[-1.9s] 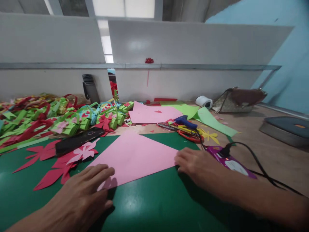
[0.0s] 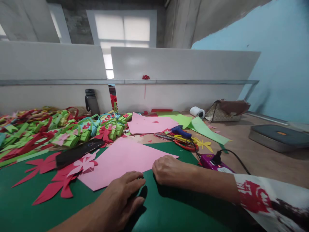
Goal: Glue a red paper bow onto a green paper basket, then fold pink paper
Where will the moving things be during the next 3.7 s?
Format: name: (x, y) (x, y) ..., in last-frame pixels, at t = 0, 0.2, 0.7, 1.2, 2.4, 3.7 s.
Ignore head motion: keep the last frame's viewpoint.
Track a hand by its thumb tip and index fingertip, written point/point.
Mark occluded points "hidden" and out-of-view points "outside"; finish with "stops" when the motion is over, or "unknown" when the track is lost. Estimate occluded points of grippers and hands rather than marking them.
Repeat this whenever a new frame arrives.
pink paper sheet with a pointed end: (125, 160) (126, 159) (129, 153) (130, 149) (138, 175) (147, 200)
left hand: (141, 198)/(148, 183) (142, 194)/(148, 189) (146, 185)/(146, 189) (125, 168)/(127, 172) unknown
right hand: (159, 170)/(161, 172) (159, 169)/(161, 172) (157, 167)/(158, 171) (154, 167)/(155, 170) (162, 145)/(161, 146) (185, 200)/(173, 189)

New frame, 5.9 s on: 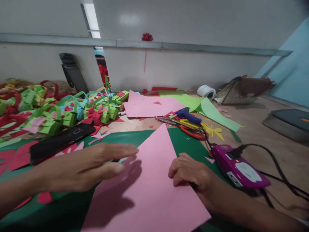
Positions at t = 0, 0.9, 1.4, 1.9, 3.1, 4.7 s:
pink paper sheet with a pointed end: (150, 187) (154, 164) (150, 187) (146, 195) (147, 157) (145, 154)
left hand: (130, 170)/(142, 154) (154, 167)/(156, 141) (124, 156)/(137, 150) unknown
right hand: (178, 183)/(179, 191) (173, 182)/(162, 179) (174, 186)/(162, 183) (181, 196)/(175, 197) (168, 154)/(168, 138) unknown

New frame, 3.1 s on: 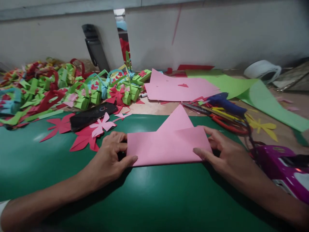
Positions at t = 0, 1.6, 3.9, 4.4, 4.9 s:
pink paper sheet with a pointed end: (170, 143) (170, 141) (159, 147) (159, 148) (168, 143)

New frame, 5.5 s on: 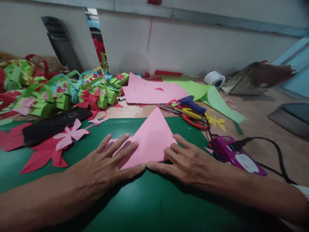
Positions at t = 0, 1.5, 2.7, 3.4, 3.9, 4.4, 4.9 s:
pink paper sheet with a pointed end: (149, 142) (146, 144) (141, 143) (146, 142) (147, 138) (146, 144) (146, 144)
left hand: (110, 170)/(147, 166) (64, 191)/(96, 181) (148, 193)/(149, 175) (147, 189)/(152, 177) (157, 185)/(155, 174) (123, 179)/(131, 176) (99, 182)/(111, 180)
right hand: (167, 164)/(146, 161) (195, 160)/(181, 156) (161, 165)/(170, 165) (187, 156)/(199, 161) (170, 160)/(167, 164) (174, 158)/(165, 162) (175, 157)/(164, 161)

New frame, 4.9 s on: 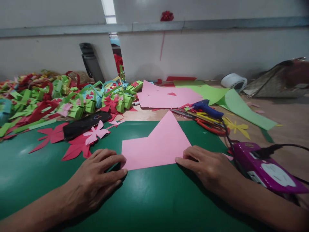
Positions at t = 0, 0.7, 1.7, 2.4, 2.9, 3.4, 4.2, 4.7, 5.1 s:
pink paper sheet with a pointed end: (158, 146) (164, 139) (155, 136) (149, 138) (153, 144) (155, 147) (155, 145) (156, 142) (156, 143)
utility knife: (184, 114) (184, 114) (188, 115) (190, 119) (185, 130) (184, 140) (192, 163) stops
left hand: (118, 175)/(128, 175) (159, 170)/(171, 156) (161, 166)/(169, 149) (145, 158)/(156, 144) (145, 162)/(158, 146) (146, 161)/(157, 147) (149, 147)/(157, 144) (151, 144)/(157, 140) (151, 145)/(157, 140)
right hand: (188, 160)/(177, 163) (187, 165)/(180, 168) (197, 124)/(198, 117) (203, 133)/(192, 130) (195, 137)/(189, 139) (198, 143)/(191, 147) (211, 166)/(199, 168) (216, 166)/(194, 164) (225, 172)/(194, 162)

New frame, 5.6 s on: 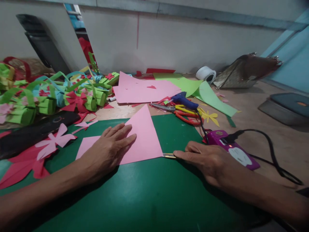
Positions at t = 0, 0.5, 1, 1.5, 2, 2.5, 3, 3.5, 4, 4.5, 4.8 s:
pink paper sheet with a pointed end: (136, 140) (136, 140) (136, 140) (138, 140) (136, 139) (130, 143) stops
utility knife: (170, 156) (171, 159) (162, 157) (160, 161) (154, 158) (154, 154) (153, 160) (139, 164) (121, 172) (106, 180) (104, 184)
left hand: (128, 145)/(137, 138) (128, 144)/(136, 138) (130, 144)/(136, 138) (131, 145)/(138, 139) (130, 144)/(136, 137) (126, 148)/(141, 142) stops
right hand: (199, 163)/(172, 158) (198, 166)/(171, 158) (192, 165)/(165, 160) (185, 167)/(159, 162) (179, 162)/(155, 159) (177, 154)/(157, 155) (179, 163)/(155, 161) (165, 166)/(143, 167) (145, 170)/(125, 174) (134, 179)/(114, 183) (138, 187)/(115, 190)

